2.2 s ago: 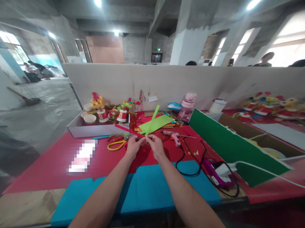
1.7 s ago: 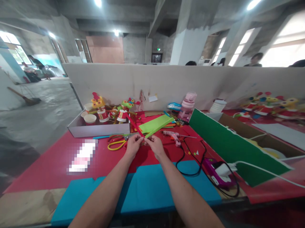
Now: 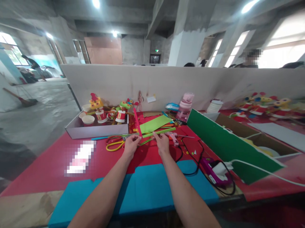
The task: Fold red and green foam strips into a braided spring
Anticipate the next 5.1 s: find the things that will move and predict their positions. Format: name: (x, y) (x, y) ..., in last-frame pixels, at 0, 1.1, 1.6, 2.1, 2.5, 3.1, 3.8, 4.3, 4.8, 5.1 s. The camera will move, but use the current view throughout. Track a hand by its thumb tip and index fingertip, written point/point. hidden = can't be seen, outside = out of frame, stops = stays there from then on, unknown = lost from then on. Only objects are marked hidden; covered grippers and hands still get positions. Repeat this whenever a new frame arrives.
right hand: (153, 132)/(154, 136) (143, 137)/(143, 138) (144, 136)/(141, 137) (144, 136)/(143, 137) (147, 135)/(145, 137) (144, 137)/(143, 137) stops

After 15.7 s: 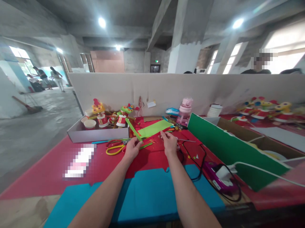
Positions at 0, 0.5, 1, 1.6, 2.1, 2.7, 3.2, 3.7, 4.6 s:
right hand: (161, 131)/(161, 134) (165, 130)/(164, 133) (169, 130)/(167, 132) (144, 142)/(144, 141) (142, 142)/(143, 144) (143, 141)/(143, 142) (142, 141)/(143, 143) (141, 142)/(142, 143) (144, 140)/(144, 140)

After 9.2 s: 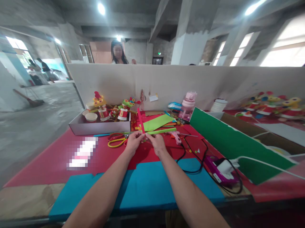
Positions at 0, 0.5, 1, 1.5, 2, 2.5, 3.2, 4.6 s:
right hand: (145, 134)/(145, 135) (152, 129)/(154, 134) (164, 125)/(165, 130) (171, 125)/(171, 128) (145, 134)/(146, 136) stops

